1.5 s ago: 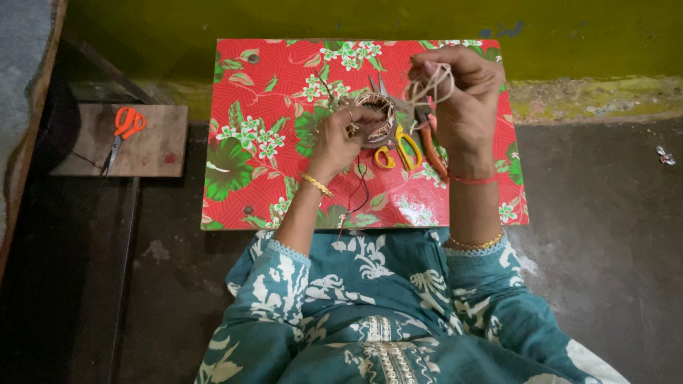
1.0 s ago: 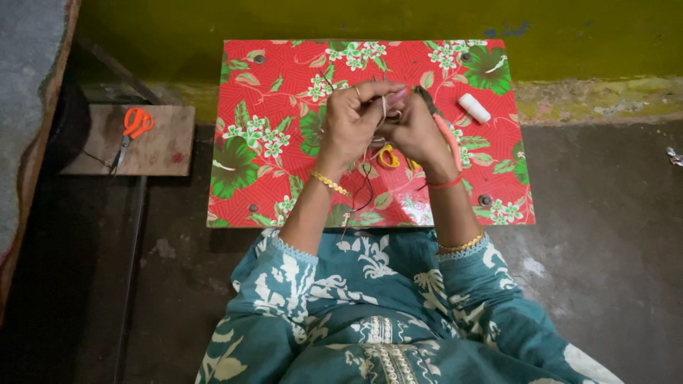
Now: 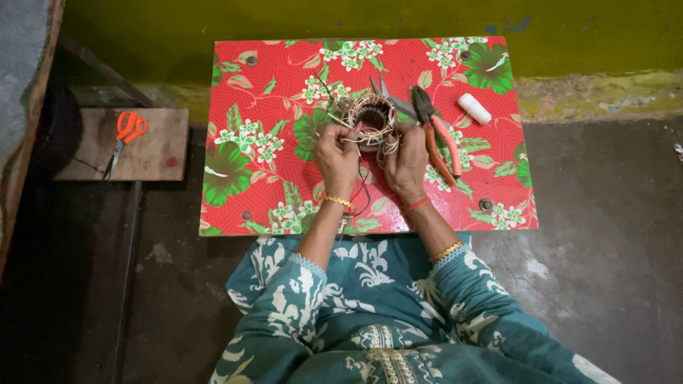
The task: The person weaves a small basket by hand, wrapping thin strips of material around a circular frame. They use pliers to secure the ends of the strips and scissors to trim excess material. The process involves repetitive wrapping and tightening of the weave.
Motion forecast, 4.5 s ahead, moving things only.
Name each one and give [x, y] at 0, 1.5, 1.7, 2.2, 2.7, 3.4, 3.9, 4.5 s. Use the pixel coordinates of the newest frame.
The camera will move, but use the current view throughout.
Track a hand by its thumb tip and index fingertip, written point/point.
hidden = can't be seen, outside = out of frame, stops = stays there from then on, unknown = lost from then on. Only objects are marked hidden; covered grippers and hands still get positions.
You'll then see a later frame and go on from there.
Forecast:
thin cream string: [376, 139] [365, 138] [361, 137] [358, 136] [357, 135] [430, 140] [376, 165] [331, 156]
left hand: [355, 131]/[349, 136] [344, 123]/[340, 129] [344, 122]/[340, 127] [329, 123]/[332, 120] [326, 128]/[323, 114] [307, 130]/[313, 116] [298, 122]/[314, 112] [291, 131]/[314, 118]
right hand: [389, 135]/[396, 126] [380, 142]/[390, 134] [381, 142]/[389, 133] [381, 142]/[387, 130] [388, 142]/[393, 130] [456, 140]/[452, 136] [394, 183]/[390, 180] [335, 173]/[340, 169]

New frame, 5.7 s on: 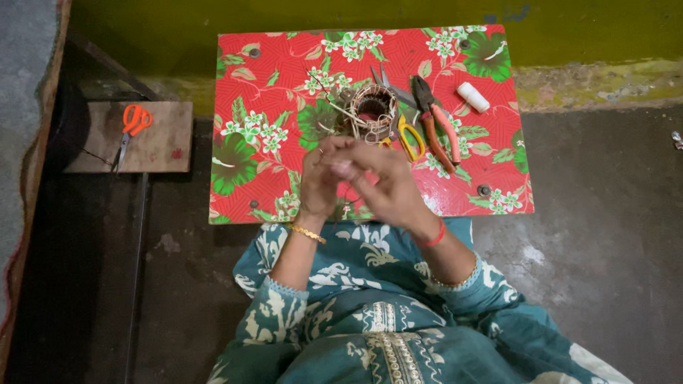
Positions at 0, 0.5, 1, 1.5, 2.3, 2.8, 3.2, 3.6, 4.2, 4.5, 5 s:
thin cream string: [346, 149] [330, 131] [326, 135] [336, 157] [314, 149] [320, 158] [309, 134] [304, 133] [312, 124] [322, 138] [338, 121]
left hand: [328, 149]/[350, 141] [305, 127]/[306, 111] [290, 134]/[293, 116] [321, 133]/[340, 139] [268, 130]/[278, 155] [330, 154]/[348, 141] [276, 132]/[287, 155] [300, 133]/[307, 140] [304, 120]/[303, 127] [329, 144]/[322, 137] [316, 94]/[324, 104]
right hand: [344, 169]/[337, 164] [341, 146]/[344, 134] [344, 141]/[342, 134] [336, 152]/[334, 140] [345, 133]/[351, 131] [321, 162]/[326, 159] [353, 140]/[357, 125] [342, 135]/[348, 133] [385, 102]/[387, 94] [368, 115]/[369, 99] [367, 115]/[369, 96]

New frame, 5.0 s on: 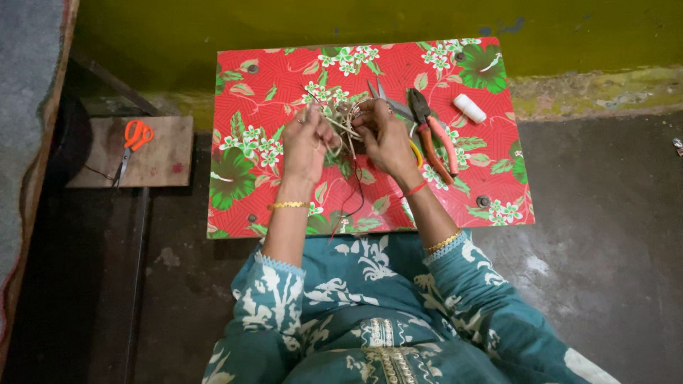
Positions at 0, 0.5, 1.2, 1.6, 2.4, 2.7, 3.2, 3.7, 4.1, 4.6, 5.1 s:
thin cream string: [333, 133] [315, 108] [303, 114] [329, 127] [341, 117] [344, 118] [354, 113] [346, 115] stops
left hand: [312, 108]/[320, 117] [315, 85]/[315, 83] [297, 103]/[285, 101] [325, 124]/[310, 115] [334, 127]/[322, 121] [335, 133]/[323, 124] [334, 135]/[323, 124] [335, 136]/[324, 123] [335, 133]/[323, 124] [336, 133]/[324, 125] [335, 133]/[331, 123]

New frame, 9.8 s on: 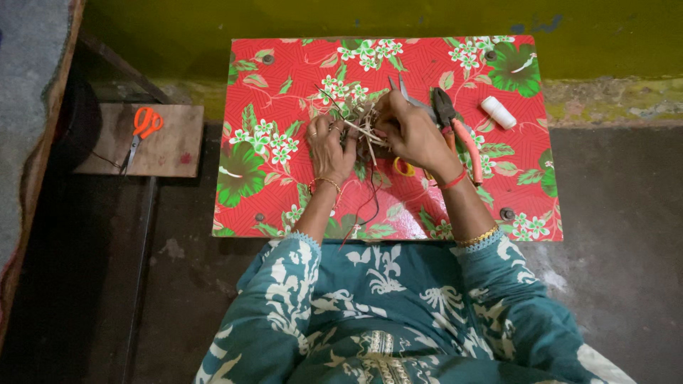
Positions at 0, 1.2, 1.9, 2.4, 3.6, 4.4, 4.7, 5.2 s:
thin cream string: [368, 115] [371, 110] [367, 120] [363, 117] [361, 124] [333, 129] [374, 104] [396, 92]
left hand: [355, 129]/[343, 125] [352, 130]/[345, 126] [354, 129]/[347, 126] [337, 121]/[331, 119] [355, 133]/[348, 129] [294, 132]/[286, 126] [366, 120]/[371, 111] [393, 92]/[398, 85]
right hand: [386, 129]/[384, 109] [383, 118]/[388, 102] [372, 126]/[375, 115] [376, 131]/[381, 127] [382, 131]/[387, 126] [395, 83]/[383, 97] [395, 85]/[378, 100] [358, 133]/[356, 113]

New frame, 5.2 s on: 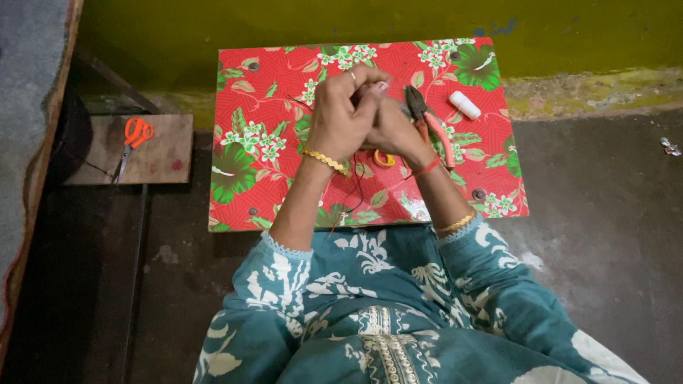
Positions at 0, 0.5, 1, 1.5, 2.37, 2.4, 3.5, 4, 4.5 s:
thin cream string: [380, 86] [415, 65] [366, 71] [416, 68] [375, 83] [377, 81] [398, 75] [398, 100] [400, 99]
left hand: [377, 86]/[382, 78] [357, 114]/[361, 107] [361, 62]/[369, 48] [370, 112]/[369, 78] [377, 84]/[374, 67] [377, 87]/[370, 63] [340, 125]/[341, 115] [341, 122]/[340, 131] [343, 131]/[342, 132]
right hand: [346, 128]/[344, 109] [382, 67]/[377, 74] [353, 115]/[350, 118] [417, 48]/[403, 54] [373, 92]/[371, 102] [375, 88]/[371, 98] [400, 84]/[397, 77] [402, 103]/[407, 112] [402, 102]/[408, 110]

